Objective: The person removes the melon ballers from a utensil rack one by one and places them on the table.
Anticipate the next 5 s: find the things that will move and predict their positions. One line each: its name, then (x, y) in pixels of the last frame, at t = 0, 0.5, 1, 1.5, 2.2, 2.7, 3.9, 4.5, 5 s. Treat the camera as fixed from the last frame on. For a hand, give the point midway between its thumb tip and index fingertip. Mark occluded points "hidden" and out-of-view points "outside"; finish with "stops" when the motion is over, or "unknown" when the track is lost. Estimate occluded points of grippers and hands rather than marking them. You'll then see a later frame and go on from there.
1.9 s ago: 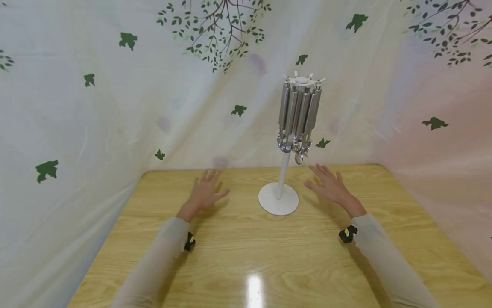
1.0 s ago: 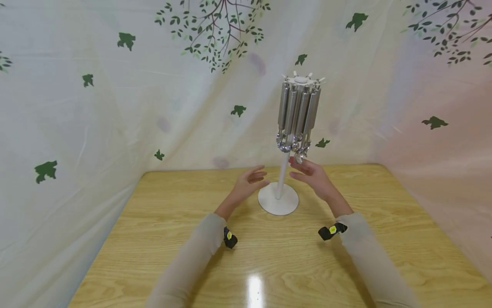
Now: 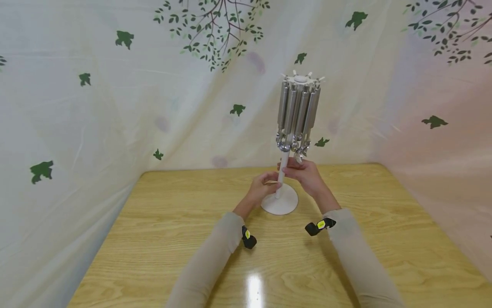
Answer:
white utensil rack: (284, 159) (277, 159) (252, 159) (236, 159) (226, 159) (222, 160) stops
large steel scoop: (312, 118) (312, 118) (312, 118) (312, 118) (312, 118) (312, 118) (312, 118) (312, 118) (240, 122)
left hand: (281, 180) (274, 181) (251, 181) (236, 182) (226, 183) (223, 185) (225, 180) stops
right hand: (283, 166) (276, 167) (252, 167) (235, 166) (226, 167) (223, 169) (255, 133) (243, 113) (238, 111)

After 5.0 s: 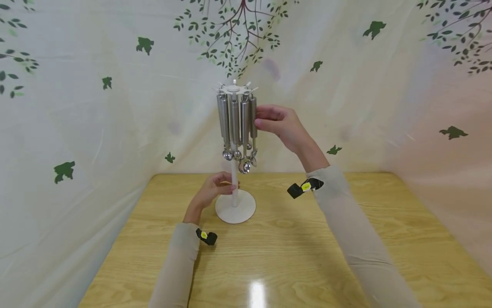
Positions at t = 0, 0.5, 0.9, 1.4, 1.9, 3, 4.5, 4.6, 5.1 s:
large steel scoop: (254, 127) (256, 130) (256, 130) (255, 131) (259, 131) (279, 157) (276, 193) (275, 194) (273, 200)
right hand: (255, 116) (256, 116) (257, 116) (255, 117) (259, 115) (281, 142) (278, 178) (277, 179) (275, 186)

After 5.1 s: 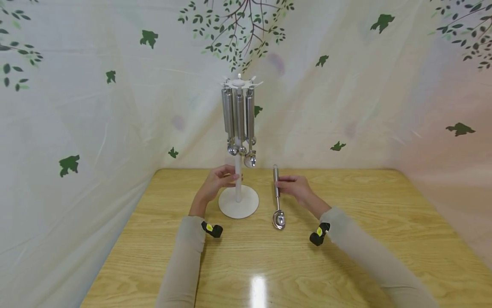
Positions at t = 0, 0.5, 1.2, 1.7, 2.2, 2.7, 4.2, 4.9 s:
large steel scoop: (277, 196) (278, 200) (278, 204) stops
right hand: (278, 182) (277, 183) (277, 189) (277, 190) (277, 191) (278, 185) (253, 114) (252, 112)

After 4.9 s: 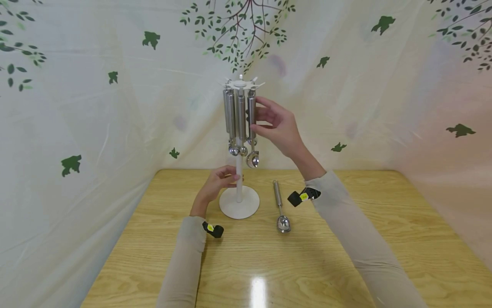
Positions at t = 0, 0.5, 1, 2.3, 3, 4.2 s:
large steel scoop: (252, 127) (254, 127) (254, 128) (287, 138) (302, 173) (295, 197)
right hand: (253, 113) (255, 113) (255, 114) (290, 121) (304, 156) (296, 179)

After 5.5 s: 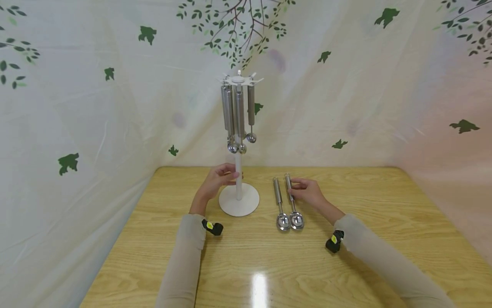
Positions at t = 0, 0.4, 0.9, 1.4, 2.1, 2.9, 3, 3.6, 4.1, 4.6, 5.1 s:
right hand: (289, 187) (290, 187) (290, 187) (290, 188) (290, 190) (291, 170) (290, 165) (276, 120) (262, 105) (253, 105) (251, 104)

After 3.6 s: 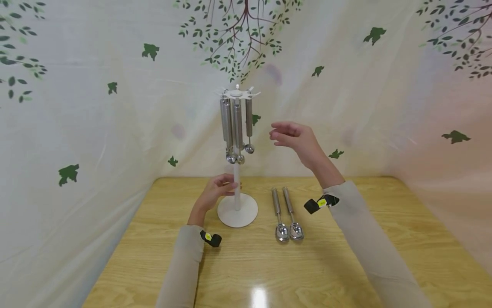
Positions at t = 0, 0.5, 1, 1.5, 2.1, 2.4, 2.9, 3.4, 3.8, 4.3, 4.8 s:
small steel melon baller: (249, 125) (249, 125) (248, 125) (249, 124) (249, 125) (250, 126) (252, 126) (255, 121) (262, 117) (276, 132) (294, 152)
right hand: (273, 130) (260, 116) (251, 116) (249, 115) (250, 117) (250, 118) (252, 115) (254, 113) (262, 109) (277, 125) (294, 143)

